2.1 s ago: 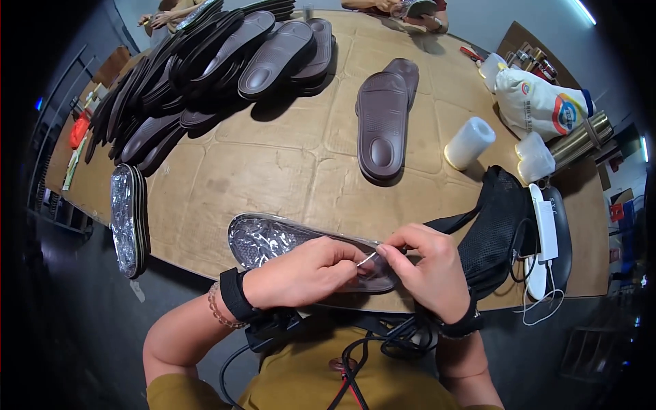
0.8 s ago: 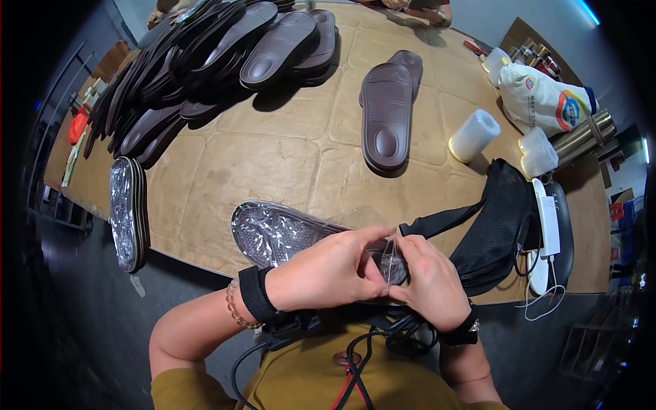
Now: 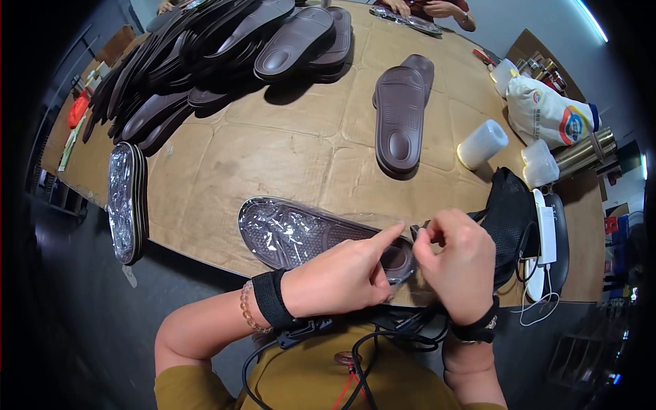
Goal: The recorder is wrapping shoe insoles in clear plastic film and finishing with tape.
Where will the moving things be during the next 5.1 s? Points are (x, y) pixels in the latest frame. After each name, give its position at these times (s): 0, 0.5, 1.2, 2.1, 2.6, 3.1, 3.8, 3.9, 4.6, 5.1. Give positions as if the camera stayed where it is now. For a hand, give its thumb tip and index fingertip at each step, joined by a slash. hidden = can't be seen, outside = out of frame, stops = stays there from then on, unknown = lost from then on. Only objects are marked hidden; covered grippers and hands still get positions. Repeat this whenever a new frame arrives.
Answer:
brown shoe insole: (323, 240) (311, 235) (323, 247) (320, 243) (307, 246) (307, 245) (314, 250) stops
clear plastic film sheet: (326, 234) (310, 231) (328, 236) (334, 234) (328, 235) (330, 234) (332, 244) (330, 240) (331, 231) (313, 237)
left hand: (386, 292)/(397, 225) (383, 263)/(405, 236) (305, 252)/(329, 241) (321, 256)/(312, 255) (327, 248)/(324, 246) (327, 243)/(328, 238) (307, 231)/(348, 206) (308, 231)/(354, 193) (336, 205)/(352, 179) (344, 184)/(349, 175)
right hand: (423, 233)/(435, 238) (402, 266)/(417, 237) (336, 301)/(353, 278) (326, 283)/(321, 269) (329, 265)/(334, 264) (335, 258)/(341, 252) (370, 225)/(387, 219) (381, 214)/(391, 215) (386, 224)/(398, 200) (358, 252)/(366, 159)

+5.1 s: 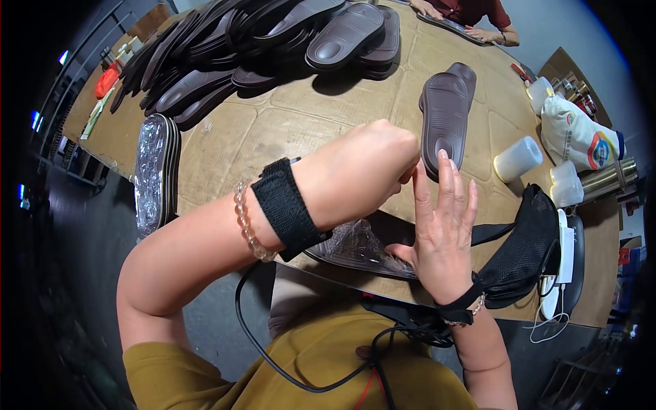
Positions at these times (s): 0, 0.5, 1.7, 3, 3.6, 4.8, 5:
clear plastic film sheet: (357, 230) (361, 225) (365, 218) (372, 221) (365, 225) (340, 218) (361, 216)
left hand: (394, 180)/(399, 173) (392, 181)/(401, 170) (361, 178)/(374, 164) (300, 227)/(313, 216) (298, 248)/(312, 239) (303, 271)/(326, 228) (309, 276)/(319, 232)
right hand: (392, 249)/(417, 159) (412, 216)/(436, 167) (456, 214)/(461, 210) (466, 240)/(460, 228) (451, 267)/(447, 251) (389, 291)/(384, 256) (325, 286)/(325, 230)

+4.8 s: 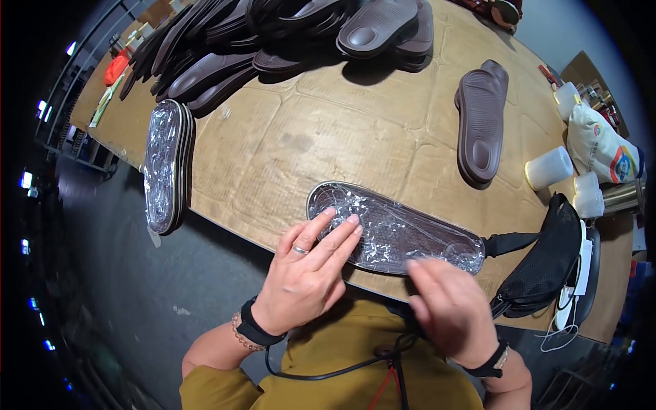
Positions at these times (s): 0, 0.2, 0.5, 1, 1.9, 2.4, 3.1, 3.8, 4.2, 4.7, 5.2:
clear plastic film sheet: (390, 234) (404, 233) (403, 235) (409, 237) (395, 233) (411, 246) (395, 250) stops
left hand: (329, 274)/(357, 231) (334, 278)/(347, 233) (329, 279)/(342, 227) (334, 274)/(353, 223) (432, 303)/(468, 251) (374, 294)/(373, 221) (309, 203)/(325, 170) (290, 184)/(313, 158) (288, 177)/(319, 154) (282, 225)/(281, 181) (364, 290)/(347, 216)
right hand: (418, 299)/(417, 264) (352, 291)/(356, 233) (381, 303)/(391, 249) (431, 311)/(456, 260) (452, 319)/(472, 284) (449, 321)/(460, 287) (355, 298)/(319, 253) (506, 318)/(502, 176) unknown

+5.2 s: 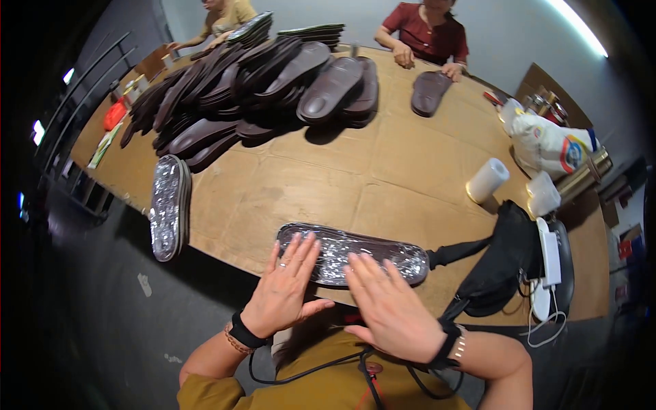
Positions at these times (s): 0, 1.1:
left hand: (334, 304)/(314, 243) (317, 294)/(283, 252)
right hand: (347, 327)/(351, 269) (409, 295)/(411, 234)

